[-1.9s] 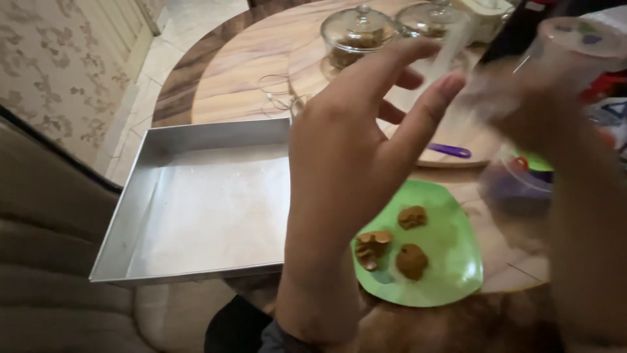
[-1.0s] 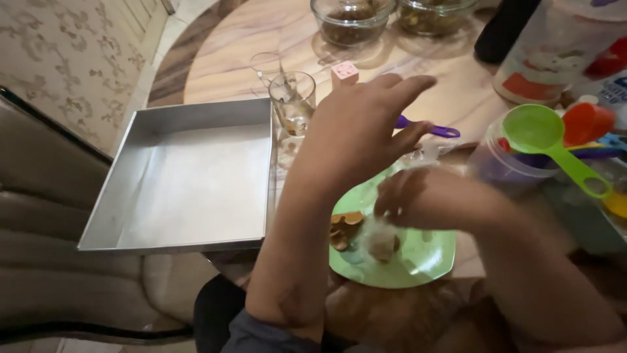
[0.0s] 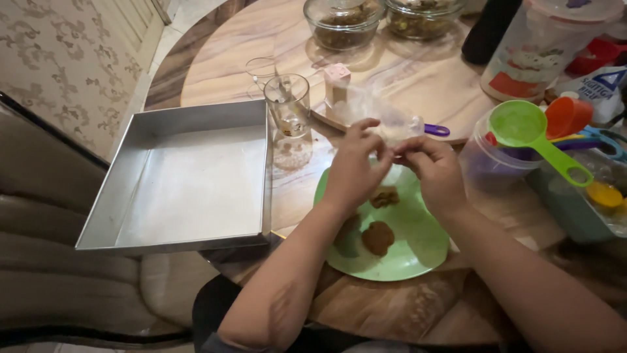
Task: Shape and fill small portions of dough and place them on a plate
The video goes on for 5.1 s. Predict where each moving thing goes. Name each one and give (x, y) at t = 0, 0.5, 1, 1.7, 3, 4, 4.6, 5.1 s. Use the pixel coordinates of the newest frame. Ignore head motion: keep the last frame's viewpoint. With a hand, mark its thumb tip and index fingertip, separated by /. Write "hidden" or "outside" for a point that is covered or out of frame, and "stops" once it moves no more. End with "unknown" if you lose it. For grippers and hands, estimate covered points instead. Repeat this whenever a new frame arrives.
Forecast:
left hand: (391, 155)/(379, 160) (426, 188)/(417, 188) (447, 218)/(443, 216) (448, 225)/(447, 224) (385, 151)/(375, 122) (373, 137)/(375, 128) (395, 150)/(395, 143) (411, 174)/(428, 158)
right hand: (408, 152)/(399, 147) (405, 140)/(400, 133) (388, 152)/(398, 115) (393, 161)/(388, 120) (417, 144)/(417, 115) (398, 157)/(414, 120) (404, 148)/(404, 134) (410, 153)/(417, 129)

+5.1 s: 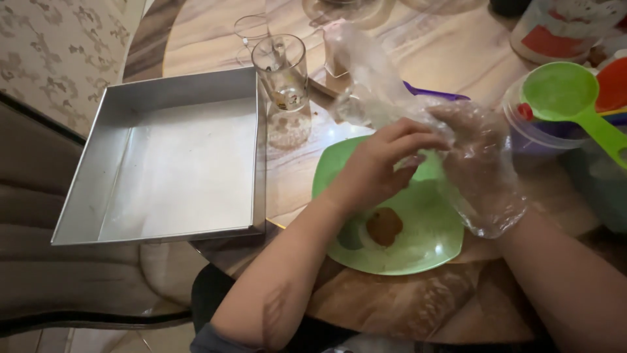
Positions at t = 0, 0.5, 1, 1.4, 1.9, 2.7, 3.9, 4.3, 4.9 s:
left hand: (424, 159)/(447, 141) (396, 126)/(392, 76) (470, 202)/(480, 146) (429, 158)/(425, 117) (395, 123)/(363, 70) (326, 99)/(305, 79) (375, 119)/(374, 91) (378, 114)/(382, 67) (343, 105)/(355, 76)
right hand: (423, 130)/(433, 102) (419, 116)/(433, 92) (442, 108)/(445, 113) (435, 116)/(439, 107) (411, 152)/(402, 124) (521, 89)/(461, 54) (399, 151)/(400, 143) (392, 176)/(390, 168) (377, 196)/(368, 186)

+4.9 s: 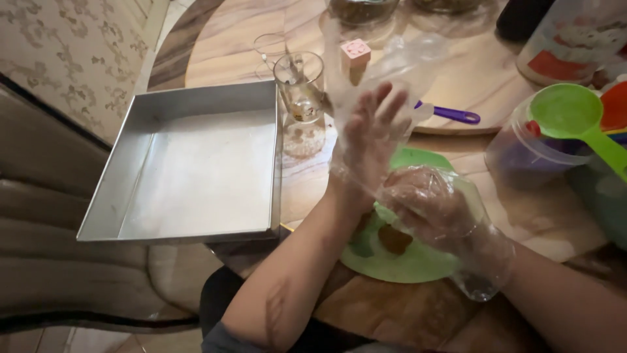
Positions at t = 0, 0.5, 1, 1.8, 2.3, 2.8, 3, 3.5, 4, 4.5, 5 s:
small brown dough piece: (404, 191) (404, 191) (404, 191) (404, 191) (394, 191) (401, 164) (408, 180) (406, 190) (405, 199) (395, 190) (395, 190)
round brown dough piece: (395, 239) (395, 239) (395, 239) (395, 239) (395, 239) (395, 239) (395, 239) (392, 240) (414, 209) hidden hidden
left hand: (362, 119)/(374, 93) (345, 122)/(391, 70) (348, 117)/(385, 65) (373, 125)/(372, 61) (339, 94)/(335, 75) (348, 110)/(360, 114) (335, 105)/(353, 115) (351, 111)/(364, 117) (339, 106)/(365, 109) (341, 104)/(360, 100) (352, 101)/(366, 114)
right hand: (392, 207)/(383, 197) (382, 211)/(376, 195) (376, 221)/(374, 212) (377, 245)/(370, 246) (403, 199)/(390, 184) (397, 176)/(393, 174) (412, 191)/(397, 188) (392, 245)/(385, 220) (399, 205)/(393, 207) (347, 240)/(330, 198) (360, 212)/(359, 218)

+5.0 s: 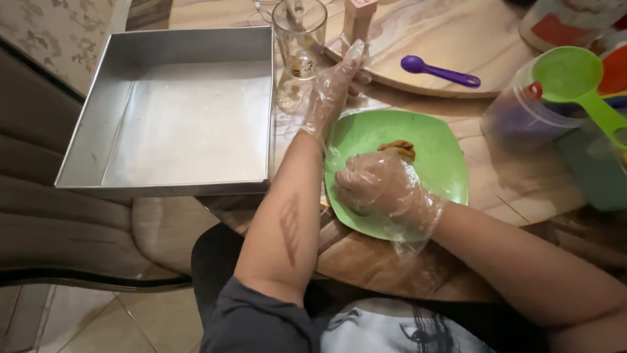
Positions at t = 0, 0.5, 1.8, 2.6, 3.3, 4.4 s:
left hand: (357, 53)/(369, 70) (367, 70)/(363, 77) (383, 88)/(377, 75) (383, 77)/(381, 77) (437, 159)/(419, 160) (444, 146)/(412, 152)
right hand: (357, 173)/(355, 179) (348, 178)/(356, 176) (377, 167)/(380, 150) (385, 140)/(374, 105) (493, 71)/(462, 54) (478, 64)/(437, 69)

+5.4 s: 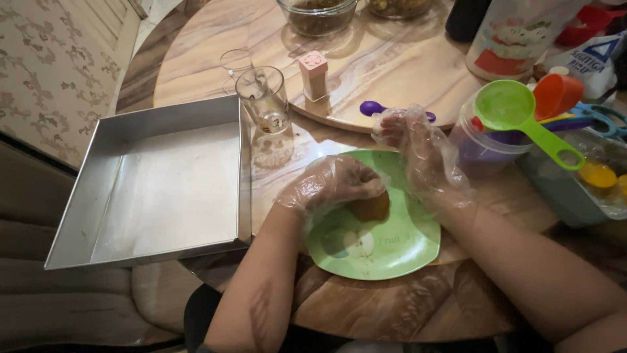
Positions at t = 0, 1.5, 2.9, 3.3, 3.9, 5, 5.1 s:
small brown dough piece: (368, 205) (366, 197) (360, 171) (382, 143) (393, 143) (345, 162) (343, 156)
left hand: (377, 196)/(374, 191) (371, 178)/(365, 171) (381, 154)/(383, 160) (338, 126)/(372, 127) (318, 118)/(350, 127) (336, 124)/(365, 132) (333, 121)/(360, 127)
right hand: (413, 110)/(385, 120) (403, 110)/(381, 121) (401, 116)/(383, 122) (368, 169)/(373, 120) (375, 151)/(374, 124) (341, 190)/(332, 156) (344, 182)/(336, 152)

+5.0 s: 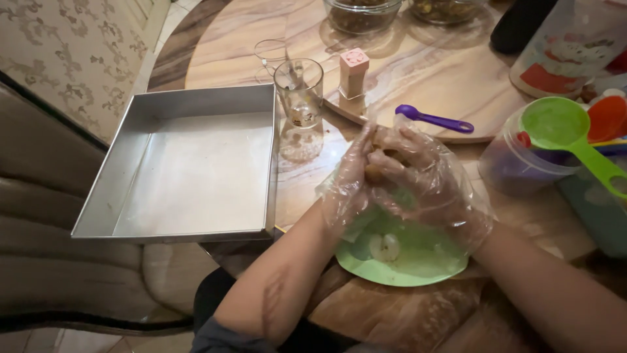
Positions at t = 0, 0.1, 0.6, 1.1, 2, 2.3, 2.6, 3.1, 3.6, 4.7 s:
small brown dough piece: (380, 165) (379, 158) (377, 165) (383, 149) hidden hidden hidden hidden (386, 144) hidden
left hand: (374, 125)/(401, 136) (371, 122)/(396, 130) (385, 123)/(386, 138) (370, 109)/(397, 127) (386, 121)/(444, 147) (415, 156)/(407, 120) (389, 134)/(419, 139) (384, 125)/(406, 134) (364, 119)/(403, 120) (385, 130)/(408, 134)
right hand: (374, 193)/(371, 158) (378, 185)/(377, 153) (405, 175)/(397, 139) (394, 190)/(391, 151) (414, 176)/(417, 160) (413, 169)/(427, 165) (400, 185)/(409, 197) (412, 187)/(414, 185) (404, 186)/(395, 152) (396, 208)/(381, 179)

